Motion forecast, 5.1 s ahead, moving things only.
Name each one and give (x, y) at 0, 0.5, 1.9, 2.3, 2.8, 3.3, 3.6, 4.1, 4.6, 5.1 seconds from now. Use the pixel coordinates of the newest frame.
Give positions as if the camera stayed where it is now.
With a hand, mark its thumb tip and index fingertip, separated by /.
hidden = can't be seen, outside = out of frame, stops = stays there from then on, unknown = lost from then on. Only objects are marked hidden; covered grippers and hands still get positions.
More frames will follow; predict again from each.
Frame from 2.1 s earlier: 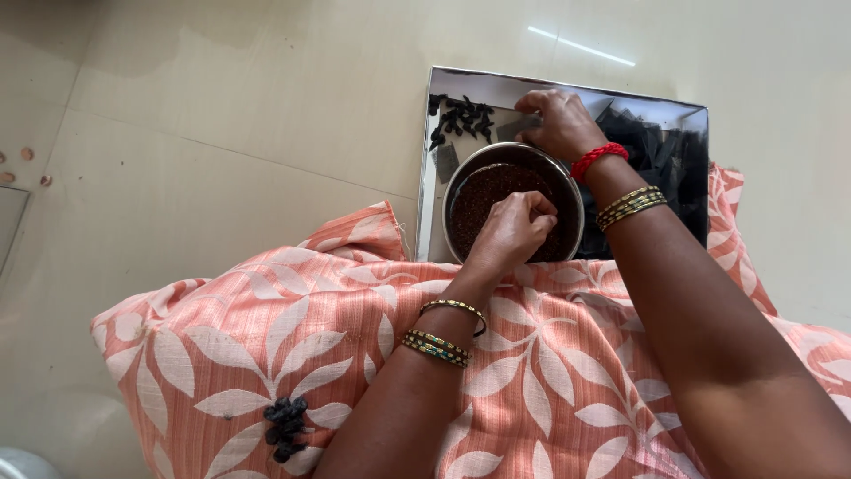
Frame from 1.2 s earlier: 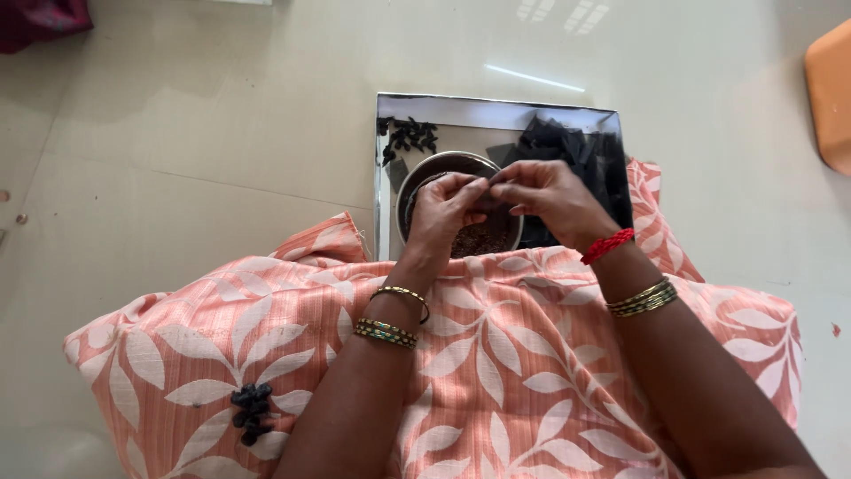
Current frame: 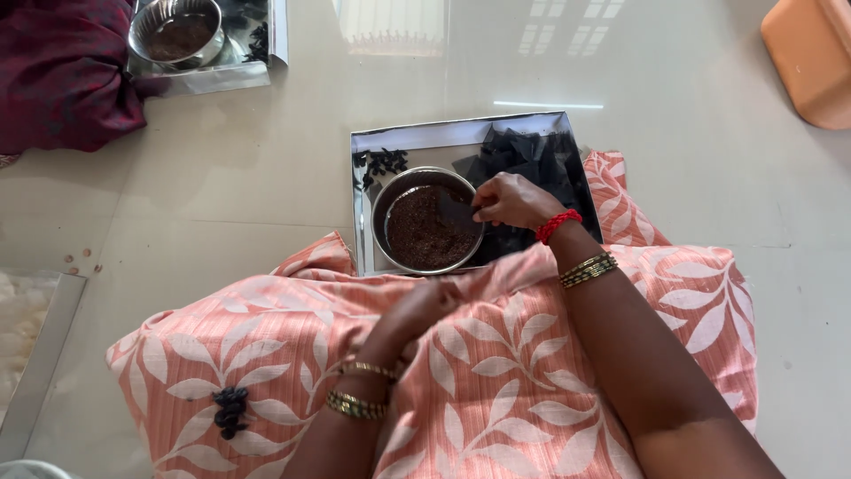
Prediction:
steel bowl of brown seeds: (428, 221) (428, 221) (404, 201) (410, 217) (426, 224) stops
small black mesh fabric square: (457, 210) (429, 238) (436, 255) (433, 221) (427, 214) (422, 206) (424, 219) (431, 216) (428, 205) (422, 224)
left hand: (454, 295)/(458, 299) (432, 282)/(426, 276) (376, 238)/(360, 239) (379, 251)/(352, 247) (398, 242)/(371, 231) (402, 211)/(412, 221) (419, 211)/(418, 211) (421, 212)/(416, 207) (406, 203)/(409, 204) (410, 212)/(413, 207)
right hand: (478, 218)/(479, 208) (438, 241)/(435, 230) (450, 268)/(443, 264) (451, 240)/(442, 241) (445, 215)/(445, 202) (434, 209)/(431, 204) (435, 217)/(427, 209) (433, 209)/(431, 201) (439, 198)/(437, 194) (451, 248)/(441, 235)

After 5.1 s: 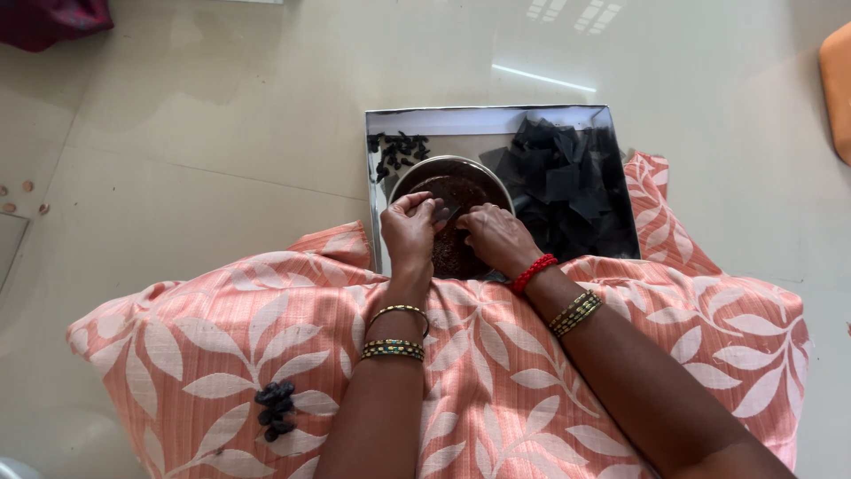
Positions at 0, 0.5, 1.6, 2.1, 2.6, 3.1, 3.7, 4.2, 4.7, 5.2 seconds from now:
small black mesh fabric square: (441, 213) (444, 210) (451, 219) (457, 214) (459, 216) (446, 213) (447, 214) (453, 213) stops
left hand: (430, 198)/(432, 192) (430, 203)/(433, 196) (448, 207)/(457, 202) (448, 204)/(457, 197) (452, 204)/(457, 197) (433, 203)/(437, 196) (438, 203)/(443, 197) (442, 204)/(449, 197) stops
right hand: (468, 241)/(458, 226) (469, 234)/(464, 222) (462, 207)/(451, 199) (472, 203)/(469, 195) (465, 201)/(464, 201) (468, 232)/(468, 222) (458, 211)/(460, 204) (458, 200)/(456, 196) (464, 202)/(462, 195) (465, 198)/(465, 199)

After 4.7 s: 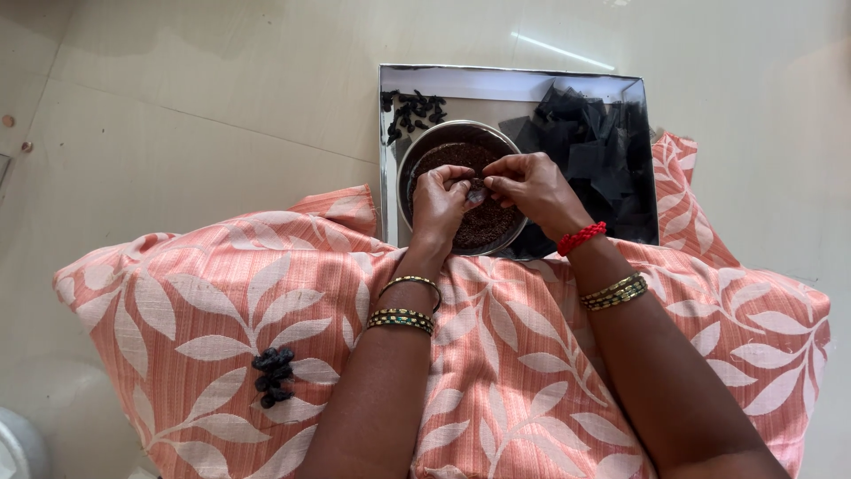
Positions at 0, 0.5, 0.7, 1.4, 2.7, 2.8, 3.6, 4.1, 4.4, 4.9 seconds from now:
small black mesh fabric square: (476, 190) (479, 189) (478, 189) (475, 185) (484, 183) (485, 181) (486, 166) (487, 170) (491, 165) (497, 158)
left hand: (468, 179)/(476, 172) (468, 181)/(471, 176) (468, 181)/(471, 178) (470, 185)/(468, 183) (478, 180)/(485, 174) (481, 178)/(487, 171) (479, 167)/(485, 155) stops
right hand: (489, 180)/(486, 172) (490, 175)/(490, 176) (486, 179)/(487, 178) (484, 186)/(482, 183) (490, 186)/(485, 182) (491, 182)/(486, 180) (485, 183)/(480, 164) (493, 170)/(489, 162) (496, 164)/(496, 163) (497, 175)/(490, 148)

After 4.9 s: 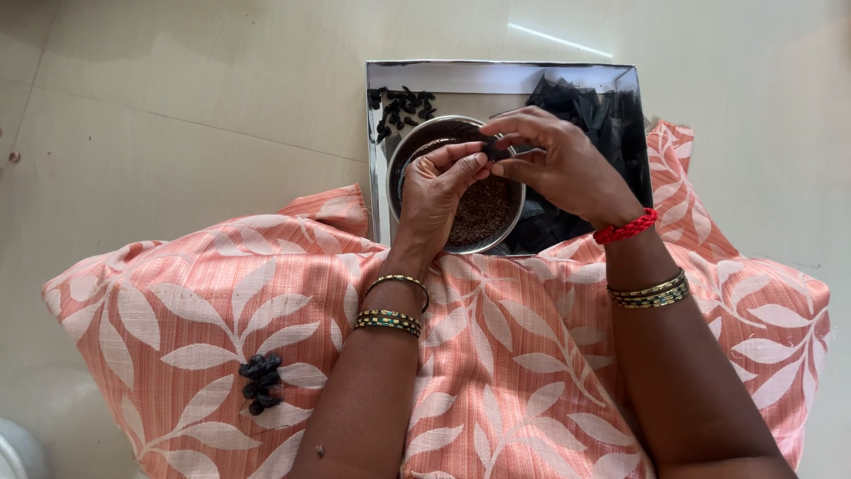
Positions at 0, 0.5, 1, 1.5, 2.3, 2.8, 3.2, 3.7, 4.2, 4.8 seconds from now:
small black mesh fabric square: (493, 148) (498, 165) (500, 164) (501, 161) (503, 164) (493, 166) (502, 167) (496, 167) (498, 170) (495, 175)
left hand: (479, 157)/(485, 146) (488, 164)/(495, 157) (491, 168)/(497, 160) (497, 171)/(500, 163) (499, 170)/(502, 161) (474, 155)/(488, 166) (495, 171)/(500, 165) (486, 167)/(495, 162) (495, 178)/(492, 174) (497, 179)/(496, 172)
right hand: (494, 165)/(486, 137) (499, 167)/(490, 157) (504, 164)/(497, 160) (508, 156)/(510, 151) (513, 158)/(513, 136) (506, 160)/(509, 140) (510, 163)/(515, 144) (502, 164)/(504, 142) (499, 173)/(505, 160) (502, 179)/(501, 172)

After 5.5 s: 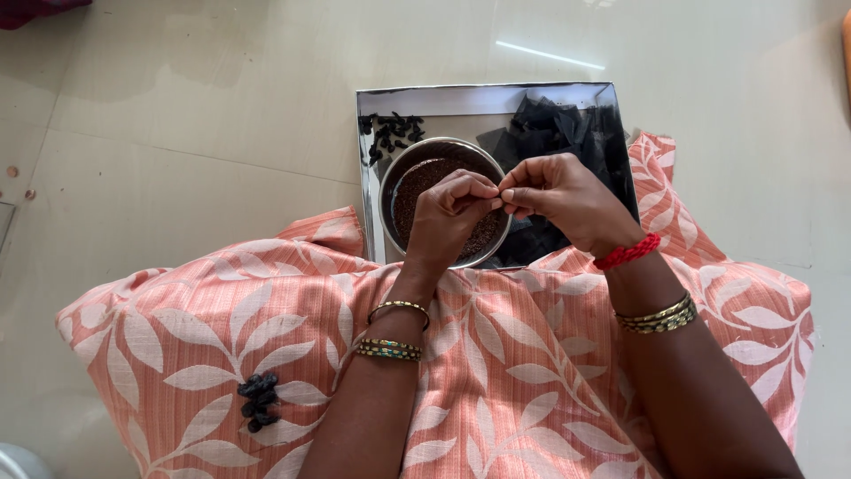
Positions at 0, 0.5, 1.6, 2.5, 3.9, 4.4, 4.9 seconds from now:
small black mesh fabric square: (500, 194) (489, 189) (493, 185) (492, 174) (497, 183) (495, 182) (492, 178)
left hand: (497, 203)/(494, 198) (476, 184)/(485, 181) (487, 191)/(488, 180) (478, 183)/(491, 170) (495, 189)/(496, 176) (487, 185)/(493, 181) (478, 179)/(489, 169)
right hand: (508, 194)/(501, 195) (498, 184)/(494, 177) (496, 183)/(508, 172) (501, 168)/(513, 159) (507, 176)/(512, 166) (497, 182)/(509, 171) (502, 175)/(512, 164)

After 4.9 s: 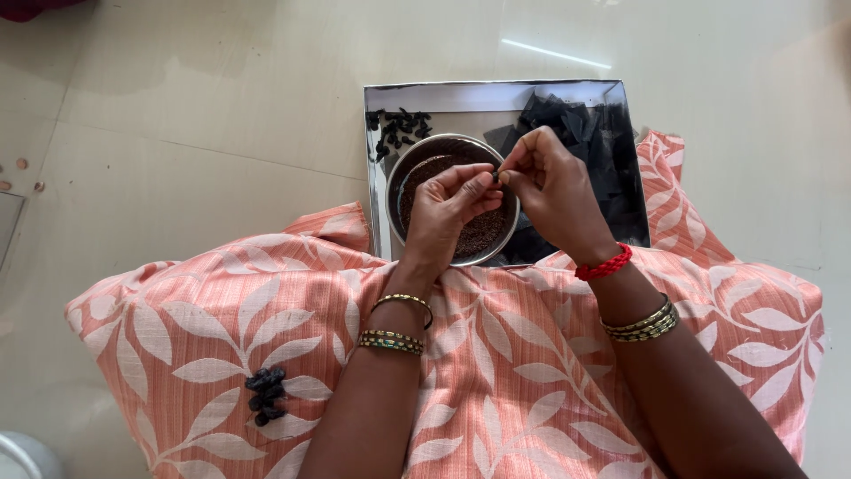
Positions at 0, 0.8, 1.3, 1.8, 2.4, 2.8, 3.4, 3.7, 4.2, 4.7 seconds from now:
small black mesh fabric square: (496, 176) (496, 180) (506, 182) (495, 181) (509, 190) (436, 130) hidden hidden hidden hidden
small black mesh fabric square: hidden hidden hidden hidden hidden hidden hidden (548, 194) (538, 191) (495, 200)
left hand: (482, 176)/(493, 167) (488, 180)/(497, 174) (500, 191)/(504, 182) (476, 174)/(493, 172) (500, 195)/(508, 179) (476, 198)/(476, 186) (485, 200)/(487, 195) (494, 202)/(494, 198) (497, 204)/(500, 197) (491, 201)/(495, 188)
right hand: (506, 173)/(516, 162) (502, 186)/(499, 176) (509, 182)/(516, 168) (505, 179)/(513, 167) (519, 182)/(523, 175) (437, 128)/(439, 117) (545, 190)/(539, 166) (555, 205)/(548, 194) (550, 190)/(551, 184) (509, 206)/(507, 193)

